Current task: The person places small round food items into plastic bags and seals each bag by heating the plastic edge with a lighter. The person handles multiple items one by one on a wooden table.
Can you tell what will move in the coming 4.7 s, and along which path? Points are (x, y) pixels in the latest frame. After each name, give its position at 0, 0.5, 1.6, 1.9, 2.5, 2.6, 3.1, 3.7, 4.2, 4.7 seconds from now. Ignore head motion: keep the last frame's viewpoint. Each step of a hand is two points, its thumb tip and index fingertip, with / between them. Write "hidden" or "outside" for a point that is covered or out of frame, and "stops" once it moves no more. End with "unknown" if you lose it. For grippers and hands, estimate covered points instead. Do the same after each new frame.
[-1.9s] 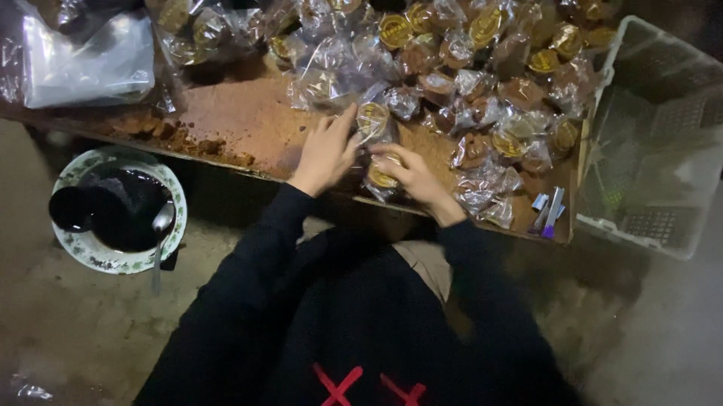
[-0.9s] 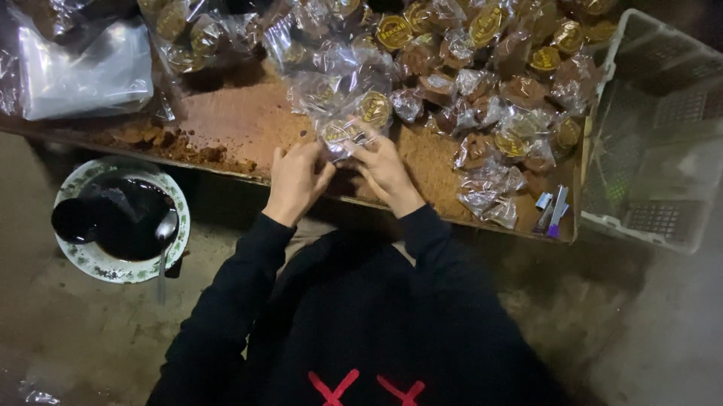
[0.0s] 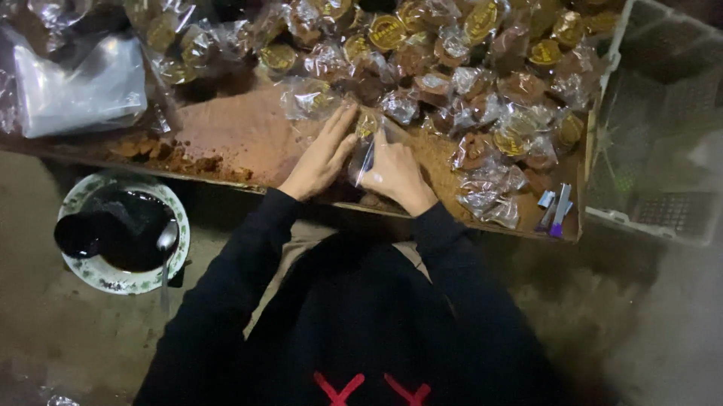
clear plastic bag: (345, 138) (342, 145) (353, 152) (353, 152) (339, 147) (339, 146) (331, 145) (327, 144) (326, 166) (326, 170)
wrapped round cake with gold label: (364, 152) hidden hidden hidden hidden (339, 155) stops
wrapped round cake with gold label: hidden hidden (421, 112) (474, 174) (402, 155) (399, 152) (391, 144) (366, 162) hidden hidden
wrapped round brown cake: hidden hidden (468, 178) (458, 192) (402, 177) (401, 175) (392, 171) hidden hidden hidden
left hand: (352, 135)/(352, 99) (420, 158)/(421, 105) (409, 129)/(422, 93) (422, 148)/(421, 92) (369, 182)/(379, 151) (364, 187)/(372, 150) (370, 192)/(373, 154) (366, 191)/(368, 160) (416, 258)/(440, 228) (409, 260)/(430, 227)
right hand: (350, 175)/(374, 147) (428, 179)/(443, 145) (446, 180)/(457, 160) (445, 177)/(476, 124) (392, 143)/(386, 132) (391, 136)/(386, 129) (389, 137)/(384, 123) (381, 192)/(370, 173) (315, 168)/(290, 137) (314, 180)/(298, 148)

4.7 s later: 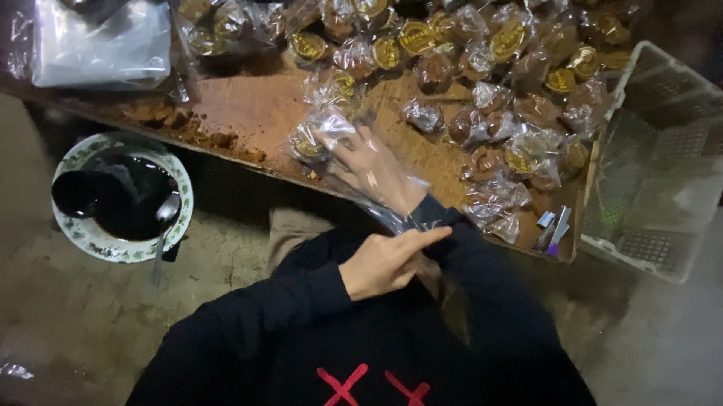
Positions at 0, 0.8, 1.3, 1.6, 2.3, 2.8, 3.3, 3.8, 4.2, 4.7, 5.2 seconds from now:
clear plastic bag: (357, 158) (360, 144) (380, 144) (399, 152) (418, 165) (418, 165) (418, 165) (368, 142) (348, 140) (343, 144) (359, 156)
wrapped round cake with gold label: hidden hidden hidden hidden hidden hidden (402, 45) (453, 179) (417, 199) (376, 164) (380, 161)
left hand: (419, 258)/(446, 227) (332, 106)/(302, 60) (356, 122)/(340, 89) (370, 112)/(352, 60) (408, 23)/outside (396, 39)/(389, 1) (414, 61)/outside (420, 189)/(412, 148) (395, 179)/(397, 167) (386, 203)/(405, 173) (346, 190)/(378, 133)
right hand: (330, 171)/(320, 137) (349, 174)/(342, 146) (396, 191)/(392, 168) (432, 184)/(427, 175) (465, 183)/(455, 180) (465, 180)/(453, 179) (463, 179)/(462, 165) (459, 167)/(467, 146) (404, 182)/(396, 177) (381, 164)/(380, 141) (381, 164)/(383, 143)

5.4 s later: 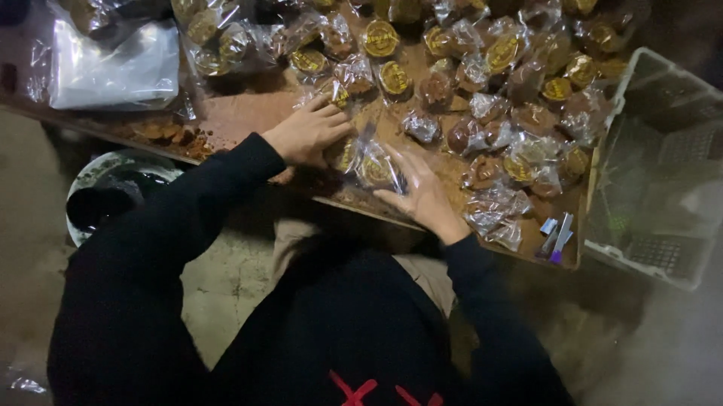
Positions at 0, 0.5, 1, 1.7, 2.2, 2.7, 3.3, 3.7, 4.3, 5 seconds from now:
clear plastic bag: (350, 160) (346, 148) (361, 151) (455, 163) (455, 163) (455, 163) (455, 163) (455, 163) (413, 171) (346, 160)
wrapped round cake with gold label: (376, 168) (374, 158) (371, 149) stops
wrapped round cake with gold label: hidden hidden hidden hidden hidden hidden hidden (475, 128) (465, 186) (394, 179)
wrapped round brown cake: hidden hidden hidden hidden hidden hidden (483, 190) (468, 191) (456, 217) hidden
left hand: (330, 173)/(350, 130) (387, 204)/(395, 150) (397, 216)/(410, 160) (520, 96)/(532, 67) (504, 71)/(523, 35) unknown
right hand: (375, 198)/(386, 145) (384, 187)/(397, 139) (382, 194)/(395, 183) (485, 199)/(479, 191) (498, 203)/(488, 197) (500, 197)/(491, 191) (479, 195)/(489, 175) (497, 183)/(490, 170) (463, 186)/(464, 162) (397, 184)/(385, 161)

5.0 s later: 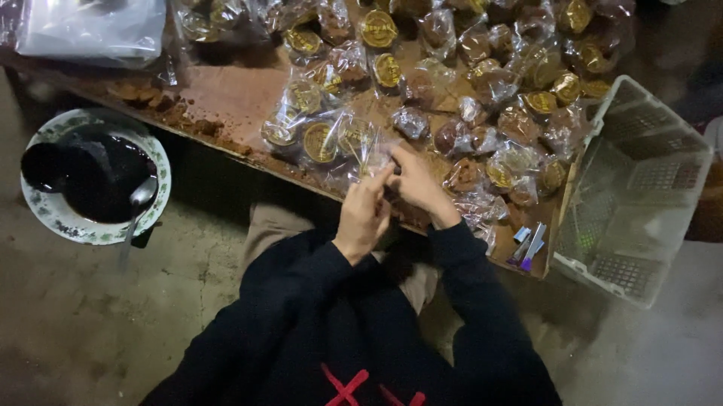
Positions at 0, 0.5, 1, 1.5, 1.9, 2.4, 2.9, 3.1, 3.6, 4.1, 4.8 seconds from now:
clear plastic bag: (333, 141) (319, 146) (334, 155) (351, 150) (350, 143) (324, 136) (330, 142) (331, 143) (322, 139) (334, 138) (484, 159)
wrapped round cake with gold label: (378, 171) (346, 172) (344, 176) (352, 177) (346, 177) (344, 169) (340, 164) (336, 164) (339, 163) (342, 162) hidden
left hand: (382, 203)/(388, 169) (381, 210)/(394, 185) (313, 184)/(347, 117) (308, 165)/(362, 121) (313, 173)/(370, 125) (393, 224)/(364, 201) (393, 217)/(382, 215) (391, 220)/(381, 207) (389, 194)/(378, 130) (373, 186)/(383, 140) (404, 129)/(416, 121)
right hand: (381, 177)/(372, 152) (367, 184)/(373, 183) (346, 187)/(363, 192) (352, 190)/(375, 198) (357, 201)/(362, 196) (365, 184)/(366, 180) (367, 195)/(355, 179) (372, 192)/(359, 182) (375, 206)/(358, 175) (393, 177)/(382, 167) (487, 134)/(520, 122)

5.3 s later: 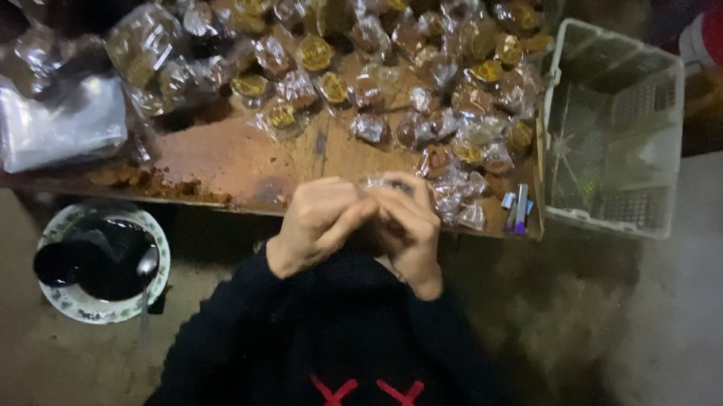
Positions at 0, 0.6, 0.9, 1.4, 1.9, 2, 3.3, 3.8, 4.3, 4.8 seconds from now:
clear plastic bag: (373, 201) (367, 207) (359, 205) (357, 199) (355, 195) (352, 196) (392, 198) (391, 190) (396, 186) (390, 189)
purple and metal stapler: (521, 209) (521, 209) (521, 209) (521, 209) (521, 209) (521, 209) (442, 198) (440, 186) (433, 189) (434, 191)
left hand: (377, 204)/(373, 215) (354, 213)/(352, 201) (354, 208)/(347, 170) (357, 208)/(345, 209) (363, 202)/(350, 188) (359, 210)/(354, 190) (412, 203)/(405, 200) (407, 202)/(405, 192) stops
right hand: (371, 203)/(367, 189) (361, 214)/(364, 212) (366, 190)/(387, 171) (353, 191)/(369, 198) (364, 197)/(367, 196) (361, 193)/(365, 191) (476, 174)/(443, 192) (502, 173)/(448, 180) (469, 159)/(433, 177) (479, 158)/(440, 179)

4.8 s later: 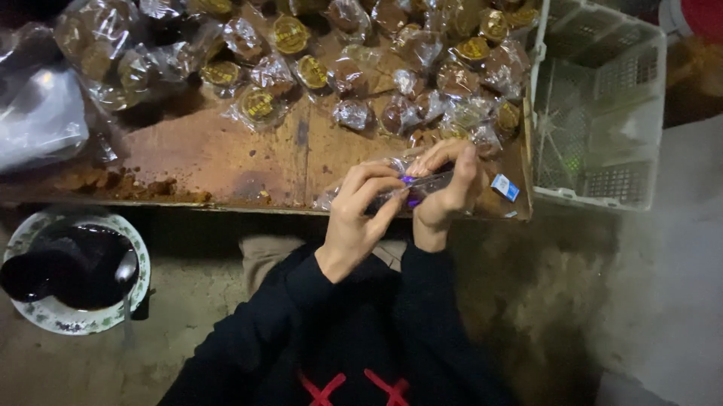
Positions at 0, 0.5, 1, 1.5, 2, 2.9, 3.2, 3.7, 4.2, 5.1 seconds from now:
clear plastic bag: (384, 185) (398, 177) (390, 171) (390, 168) (379, 167) (367, 175) (304, 137) outside hidden hidden
purple and metal stapler: (429, 185) (457, 183) (450, 184) (444, 185) (413, 171) (522, 198) (501, 188) (499, 187) (476, 186) (485, 187)
left hand: (405, 193)/(403, 186) (399, 185)/(398, 177) (385, 180)/(384, 173) (384, 180)/(381, 173) (386, 182)/(383, 176) (357, 209)/(342, 157) (301, 132)/(273, 119) outside/(235, 3) (80, 124)/(54, 122) (68, 102)/(59, 99)
right hand: (475, 149)/(435, 172) (533, 152)/(479, 178) (545, 191)/(519, 205) (505, 175)/(468, 183) (470, 149)/(421, 163) (532, 187)/(522, 199) (489, 187)/(500, 186) (486, 191)/(498, 175) (468, 174)/(472, 171) (474, 176)/(474, 177)

